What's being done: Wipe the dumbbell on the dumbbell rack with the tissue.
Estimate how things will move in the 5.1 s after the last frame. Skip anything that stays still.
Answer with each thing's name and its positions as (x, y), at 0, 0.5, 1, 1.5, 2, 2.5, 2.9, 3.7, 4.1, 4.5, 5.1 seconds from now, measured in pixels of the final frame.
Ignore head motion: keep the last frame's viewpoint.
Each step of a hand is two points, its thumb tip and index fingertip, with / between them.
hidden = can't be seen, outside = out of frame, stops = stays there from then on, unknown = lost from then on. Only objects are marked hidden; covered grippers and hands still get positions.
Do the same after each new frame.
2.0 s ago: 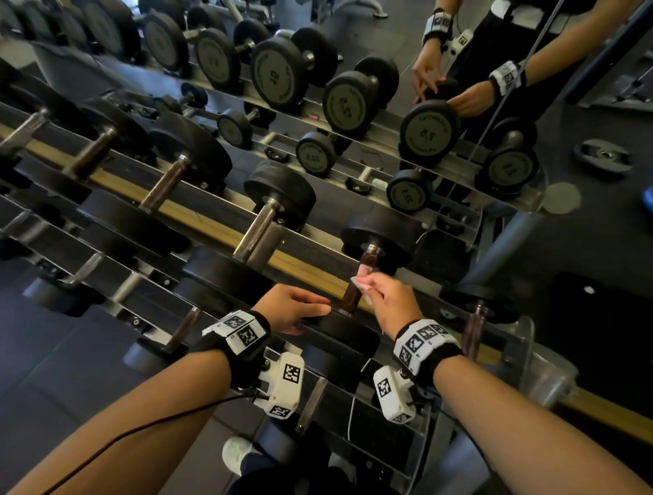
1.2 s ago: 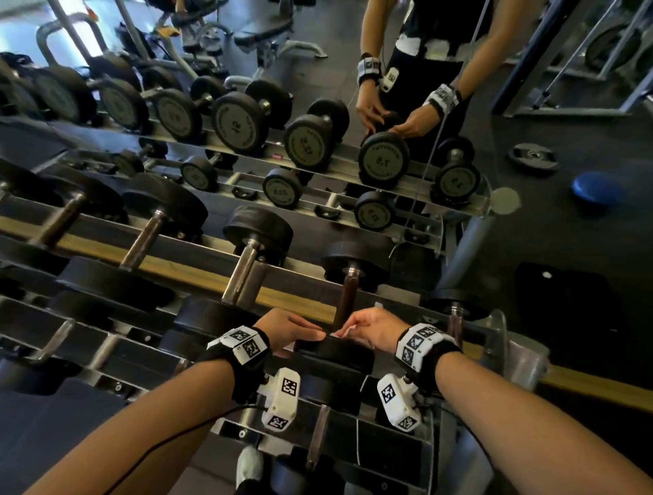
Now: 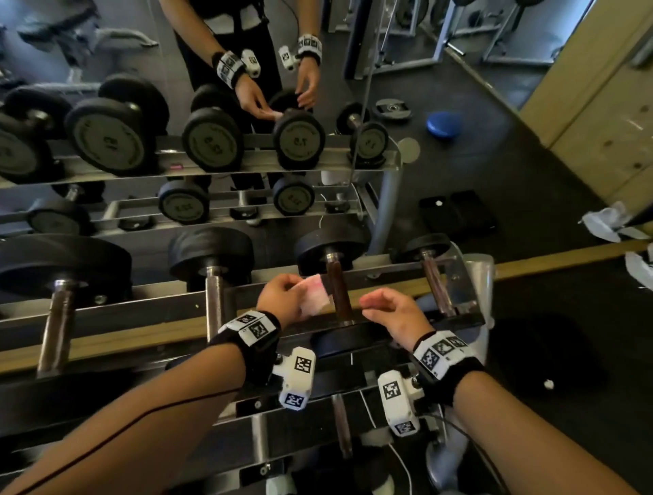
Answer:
pale pink tissue: (312, 295) (331, 275) (316, 280) (337, 308) (332, 284) (340, 313) (325, 317) (343, 263) (341, 273) (341, 263) (344, 271)
left hand: (307, 282)/(307, 286) (335, 282)/(339, 276) (317, 277)/(324, 272) (342, 310)/(341, 323) (341, 284)/(342, 298) (339, 317)/(344, 320) (321, 311)/(328, 305) (332, 280)/(352, 260) (338, 276)/(353, 267) (339, 267)/(348, 261) (341, 277)/(355, 279)
right hand: (362, 316)/(362, 305) (370, 328)/(366, 319) (370, 329)/(366, 320) (371, 328)/(365, 320) (370, 328)/(366, 320) (370, 329)/(366, 322) (370, 329)/(367, 322) (372, 327)/(369, 319) stops

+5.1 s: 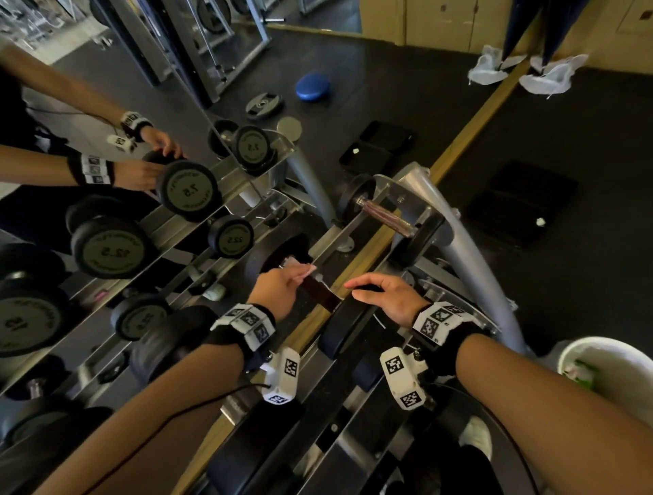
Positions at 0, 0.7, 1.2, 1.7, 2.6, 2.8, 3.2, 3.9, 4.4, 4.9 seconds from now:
pale pink tissue: (299, 268) (326, 295) (323, 296) (289, 301) (296, 292) (309, 304) (311, 297) (294, 279) (310, 314) (297, 290)
left hand: (300, 275)/(314, 267) (324, 307)/(343, 307) (321, 308)/(341, 302) (289, 294)/(287, 287) (302, 298)/(296, 283) (305, 306)/(302, 290) (315, 296)/(320, 295) (296, 284)/(300, 278) (306, 310)/(310, 305) (297, 281)/(302, 287)
right hand: (354, 296)/(346, 288) (354, 292)/(359, 278) (342, 295)/(366, 277) (343, 304)/(365, 275) (346, 307)/(362, 278) (346, 309)/(362, 279) (347, 308)/(361, 278) (347, 309)/(360, 280) (348, 309)/(359, 283) (342, 309)/(360, 280)

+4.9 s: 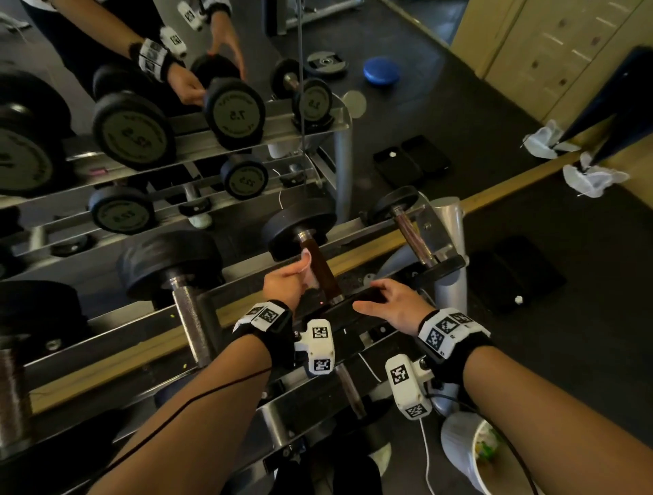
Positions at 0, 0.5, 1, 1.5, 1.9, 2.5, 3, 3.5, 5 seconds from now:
pale pink tissue: (307, 265) (305, 246) (304, 285) (295, 281) (303, 268) (309, 283) (310, 287) (336, 268) (422, 241)
left hand: (312, 258)/(313, 265) (313, 251)/(317, 251) (296, 284)/(303, 274) (287, 277)/(281, 266) (303, 259)/(301, 250) (312, 279)/(312, 269) (312, 286)/(298, 273) (328, 257)/(329, 239) (415, 245)/(430, 237)
right hand: (351, 306)/(368, 284) (350, 307)/(368, 285) (353, 308)/(368, 287) (352, 308)/(367, 286) (352, 307)/(368, 286) (353, 307)/(368, 285) (354, 307)/(370, 286) (379, 277)/(381, 265) (449, 265)/(442, 256)

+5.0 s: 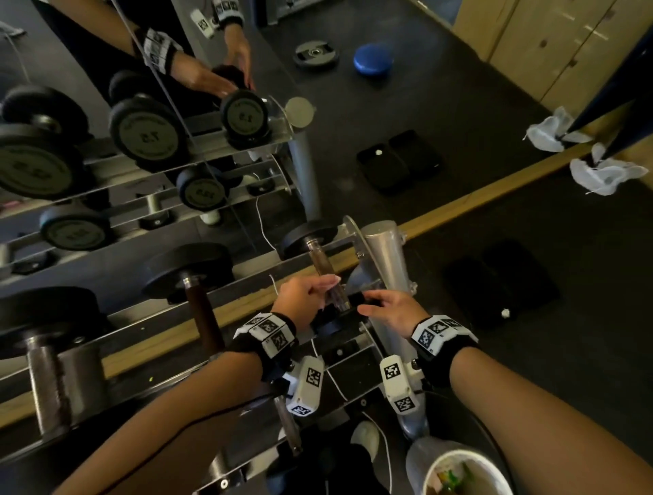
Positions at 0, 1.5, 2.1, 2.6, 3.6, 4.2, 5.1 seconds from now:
pale pink tissue: (329, 284) (325, 297) (339, 295) (314, 278) (307, 270) (326, 261) (347, 252)
left hand: (320, 289)/(337, 279) (324, 293)/(337, 278) (334, 307)/(345, 289) (300, 274)/(304, 250) (291, 270)/(297, 257) (312, 261)/(299, 239) (336, 323)/(334, 315)
right hand: (360, 312)/(362, 297) (360, 311)/(361, 295) (359, 312)/(363, 295) (322, 274)/(321, 271) (314, 252)/(311, 247) (334, 256)/(326, 248) (354, 246)/(348, 241)

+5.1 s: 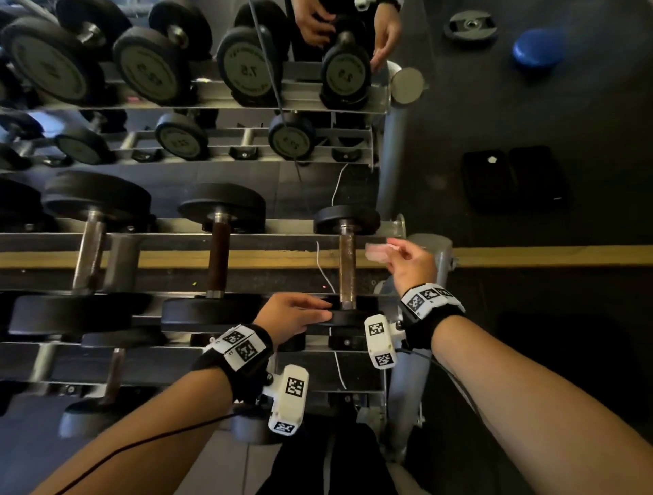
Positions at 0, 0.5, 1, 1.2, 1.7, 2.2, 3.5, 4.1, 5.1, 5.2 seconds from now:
pale pink tissue: (380, 252) (357, 254) (354, 252) (355, 288) (351, 249) (362, 242) (372, 253) (372, 259) (362, 280) (363, 292)
right hand: (389, 249)/(386, 242) (355, 263)/(347, 252) (358, 264)/(348, 251) (359, 304)/(346, 295) (350, 262)/(340, 255) (364, 244)/(355, 235) (378, 250)/(381, 246) (379, 262)/(384, 255) (360, 283)/(366, 281) (364, 298)/(367, 295)

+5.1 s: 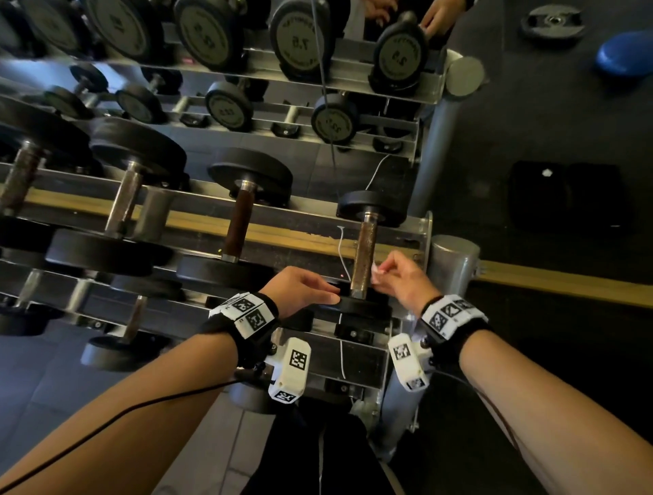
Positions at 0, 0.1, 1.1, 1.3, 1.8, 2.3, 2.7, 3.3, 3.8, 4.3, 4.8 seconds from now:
pale pink tissue: (375, 272) (374, 284) (372, 277) (364, 278) (349, 277) (347, 250) (352, 240) (348, 242) (348, 250) (352, 259) (351, 230)
left hand: (337, 299)/(339, 294) (337, 300)/(340, 293) (336, 300)/(340, 293) (343, 285)/(343, 248) (355, 267)/(361, 260) (344, 234)/(343, 220) (350, 229)/(352, 223) (347, 245)/(353, 238) (348, 250)/(351, 245) (352, 261)/(351, 259) (347, 242)/(353, 231)
right hand: (373, 275)/(380, 273) (374, 290)/(378, 287) (385, 278)/(388, 270) (373, 273)/(375, 265) (356, 266)/(367, 258) (373, 311)/(375, 297) (368, 310)/(371, 297) (369, 311)/(374, 300) stops

